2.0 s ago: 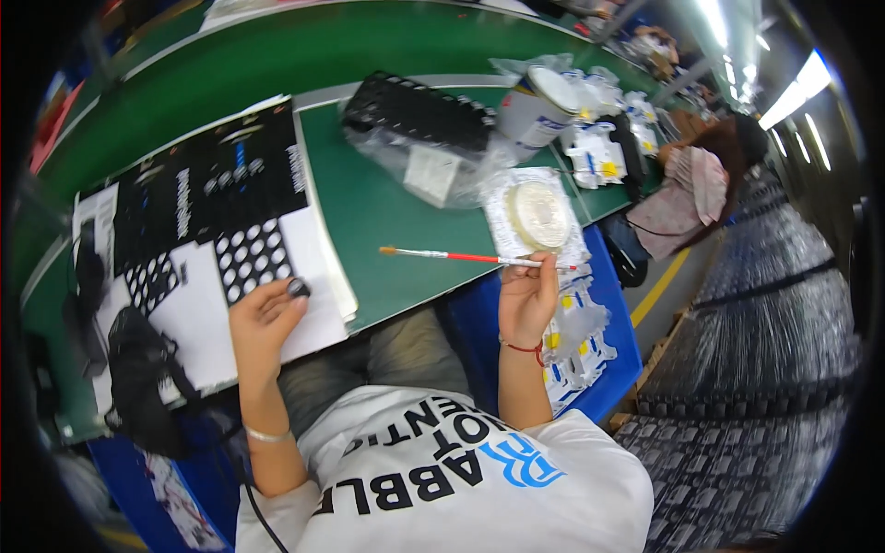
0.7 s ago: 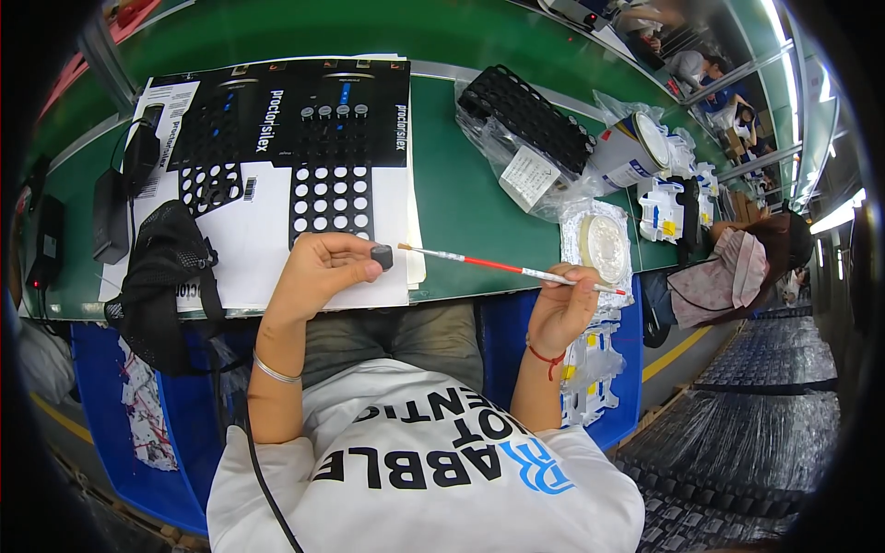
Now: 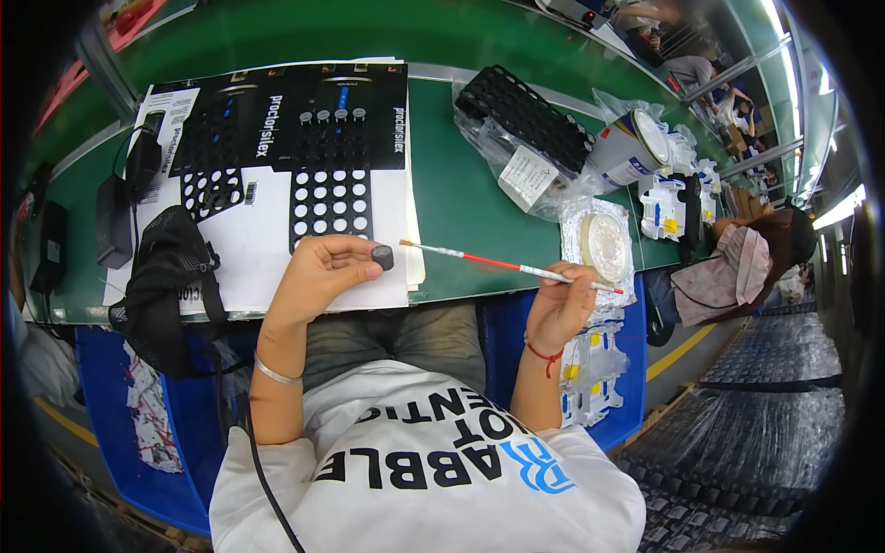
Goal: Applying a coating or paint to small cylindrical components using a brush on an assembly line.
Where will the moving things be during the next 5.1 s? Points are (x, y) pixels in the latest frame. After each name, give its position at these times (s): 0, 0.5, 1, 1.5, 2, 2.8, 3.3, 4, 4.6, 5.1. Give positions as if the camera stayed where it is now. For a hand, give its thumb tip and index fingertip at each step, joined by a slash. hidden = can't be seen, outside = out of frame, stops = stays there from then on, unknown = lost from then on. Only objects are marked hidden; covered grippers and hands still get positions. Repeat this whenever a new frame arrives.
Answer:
red and white paintbrush: (506, 265) (526, 246) (527, 248) (531, 247) (605, 287) (654, 326) (661, 323) (481, 252) stops
small black cylindrical component: (382, 256) (357, 117) (356, 127) stops
small black cylindrical component: hidden hidden hidden hidden hidden (562, 132) (361, 241) stops
left hand: (376, 269)/(379, 251) (356, 130)/(345, 119) (358, 137)/(344, 129) (354, 139)/(339, 130) (531, 133)/(524, 118) (560, 145)/(556, 123) (364, 255)/(357, 234) (365, 253)/(353, 239) (363, 257)/(352, 242) (354, 255)/(347, 242)
right hand: (589, 278)/(568, 275) (587, 276)/(571, 267) (588, 279)/(572, 270) (591, 279)/(575, 271) (649, 332)/(638, 319) (673, 357)/(663, 348) (687, 357)/(675, 346) (563, 257)/(543, 254) (566, 259)/(544, 257) (555, 255)/(538, 254)

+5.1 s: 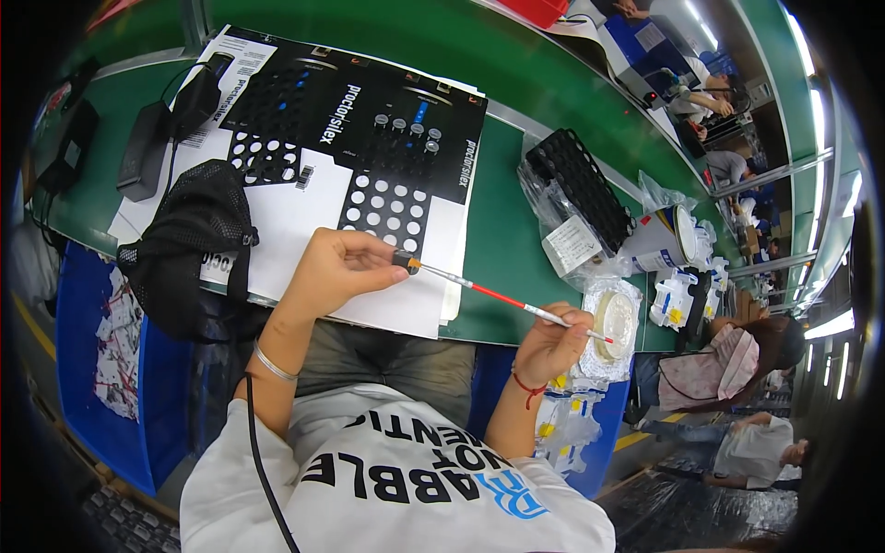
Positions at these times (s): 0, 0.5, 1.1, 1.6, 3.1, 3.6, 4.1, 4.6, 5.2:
red and white paintbrush: (514, 303) (543, 284) (542, 288) (542, 290) hidden (543, 290) (548, 294) (641, 379) (648, 401)
small black cylindrical component: (405, 261) (399, 237) (406, 141) (406, 141) (407, 141) (409, 142) (425, 143) (418, 141) (418, 141)
left hand: (398, 276)/(392, 259) (399, 252)/(393, 233) (405, 153)/(391, 139) (398, 153)/(393, 139) (405, 152)/(393, 140) (406, 152)/(395, 139) (433, 151)/(418, 141) (624, 237)/(622, 218) (631, 239)/(628, 222)

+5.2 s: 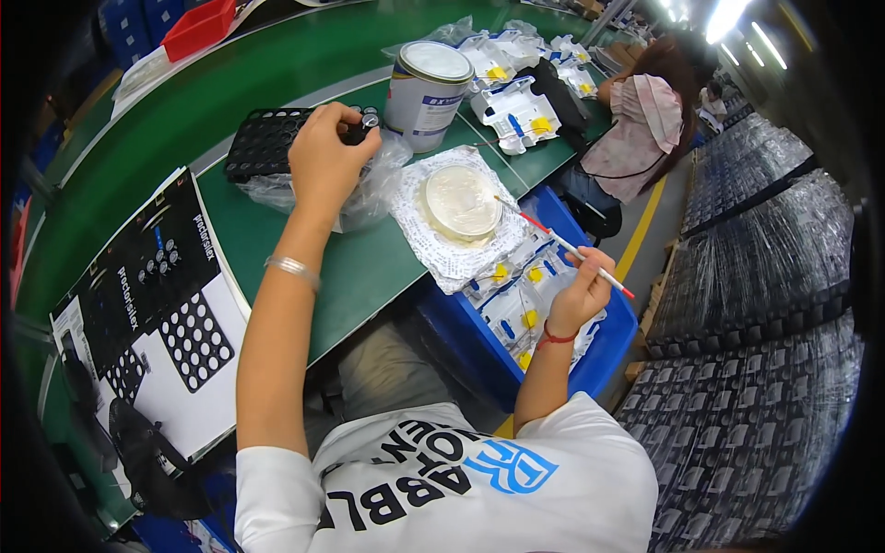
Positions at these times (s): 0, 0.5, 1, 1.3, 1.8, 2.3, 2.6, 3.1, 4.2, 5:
red and white paintbrush: (563, 243) (554, 238) (332, 310) (329, 310) (336, 300) (329, 326) (340, 318) (360, 310) (360, 326) (361, 253)
small black cylindrical component: (369, 122) (233, 322) (230, 344) (231, 342) (219, 346) (225, 354) (231, 364) (226, 361) (235, 380) (149, 281)
left hand: (369, 133)/(352, 122) (240, 335)/(225, 323) (226, 353)/(222, 343) (226, 352)/(223, 343) (216, 357)/(216, 345) (218, 364)/(216, 351) (219, 372)/(223, 358) (216, 370)/(223, 355) (219, 389)/(237, 366) (153, 287)/(146, 282)
right hand: (598, 256)/(583, 251) (616, 256)/(592, 251) (418, 276)/(394, 284) (410, 279)/(389, 287) (416, 282)/(396, 283) (421, 293)/(398, 301) (428, 285)/(405, 291) (457, 280)/(434, 287) (442, 293)/(429, 297) (439, 252)/(425, 251)

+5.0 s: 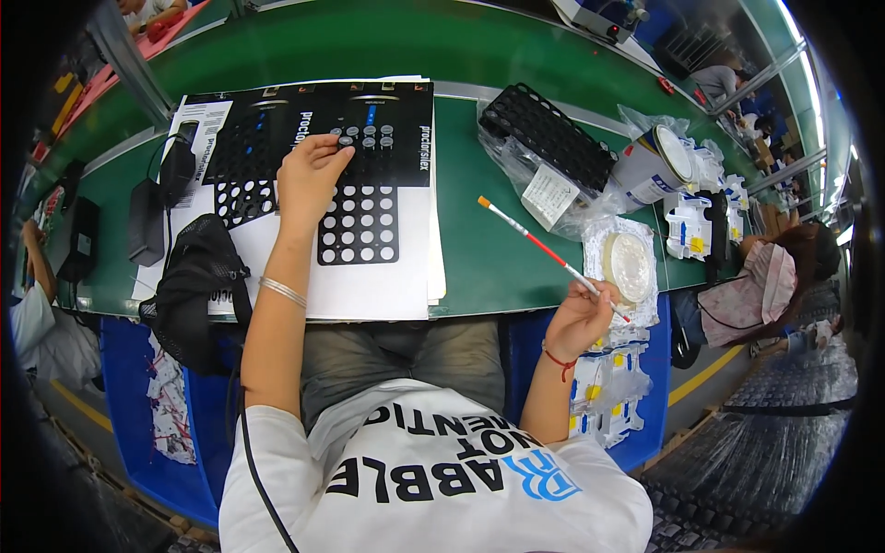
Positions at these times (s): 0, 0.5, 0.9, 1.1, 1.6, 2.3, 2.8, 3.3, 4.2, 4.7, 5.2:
red and white paintbrush: (553, 257) (555, 255) (579, 273) (604, 282) (616, 287) (620, 290) (645, 305) (654, 322) (678, 326) (693, 337) (674, 329)
small black cylindrical component: hidden hidden hidden hidden hidden hidden hidden (597, 148) (488, 228) (372, 241) (373, 242)
left hand: (349, 150)/(340, 141) (352, 154)/(340, 145) (348, 155)/(336, 146) (349, 155)/(336, 148) (353, 152)/(339, 146) (353, 150)/(340, 143) (580, 146)/(577, 124) (597, 157)/(596, 141) (486, 238)/(483, 206) (375, 253)/(373, 226) (376, 256)/(367, 232)
right hand: (610, 295)/(602, 288) (610, 294)/(603, 286) (634, 314)/(625, 301) (654, 331)/(644, 315) (662, 337)/(651, 323) (663, 340)/(654, 326) (676, 358)/(670, 344) (679, 371)/(673, 358) (699, 367)/(691, 353) (713, 354)/(702, 347) (693, 336)/(681, 335)

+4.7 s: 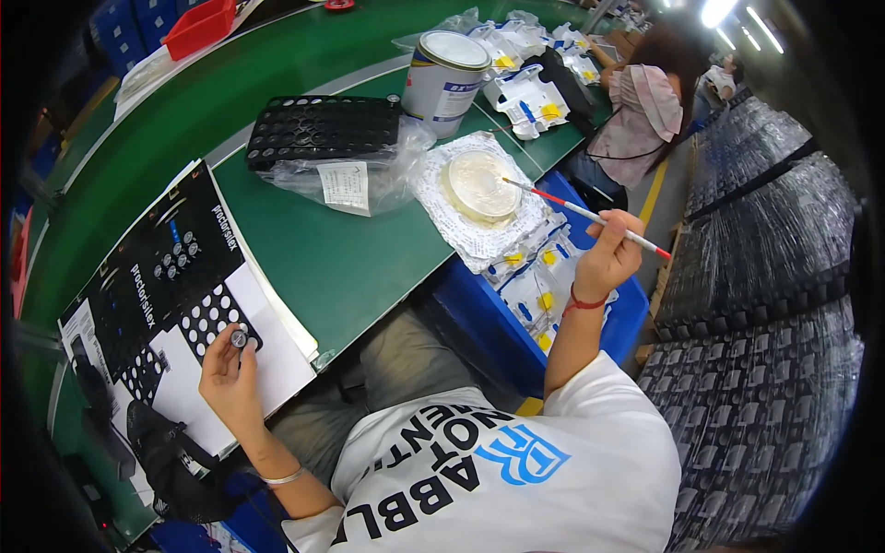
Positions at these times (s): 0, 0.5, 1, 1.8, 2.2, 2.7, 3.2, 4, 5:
red and white paintbrush: (586, 214) (560, 219) (555, 205) (392, 257) (412, 243) (554, 217) (538, 210) (352, 291) (352, 293)
right hand: (619, 218)/(604, 216) (584, 213)/(573, 218) (621, 220)/(599, 217) (465, 226)/(445, 235) (489, 225)/(470, 232) (602, 233)/(587, 231) (608, 228)/(587, 229) (426, 261)/(411, 266) (417, 263)/(402, 267)

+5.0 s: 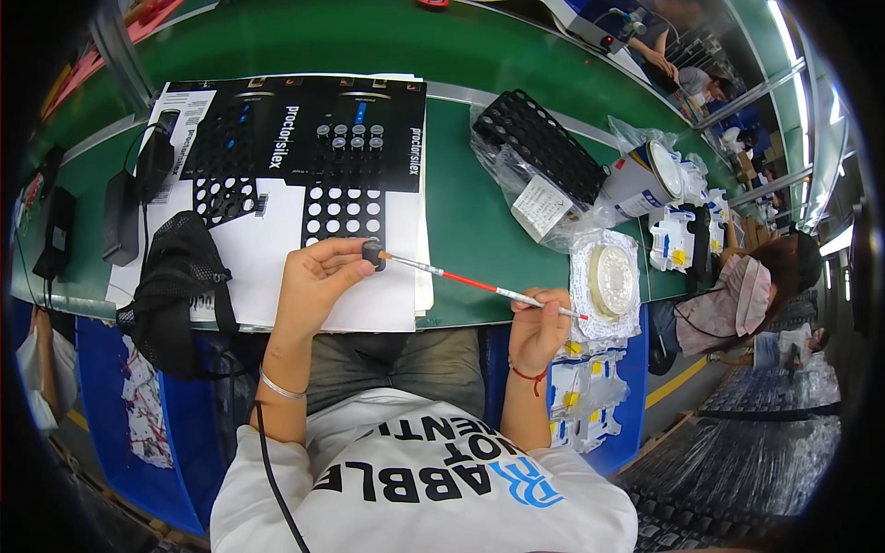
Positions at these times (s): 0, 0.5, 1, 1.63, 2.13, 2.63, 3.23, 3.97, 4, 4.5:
red and white paintbrush: (487, 288) (485, 288) (485, 284) (495, 278) (501, 273) (500, 272) (504, 270) (550, 308) (559, 310) (606, 333)
small black cylindrical component: (372, 253) (372, 252) (373, 250) (355, 233) (317, 147) stops
left hand: (368, 266)/(367, 245) (369, 266)/(365, 244) (369, 265)/(366, 242) (354, 249)/(351, 222) (315, 155)/(303, 144) (317, 155)/(307, 145) (318, 154)/(305, 146) (527, 175)/(524, 158) (551, 175)/(547, 159) (594, 181)/(588, 161)
right hand: (557, 303)/(541, 298) (559, 304)/(543, 300) (556, 301)/(542, 297) (566, 300)/(553, 298) (570, 298)/(557, 297) (571, 299)/(558, 296) (572, 297)/(560, 295) (615, 341)/(603, 339) (622, 346)/(611, 344) (647, 375)/(637, 370)

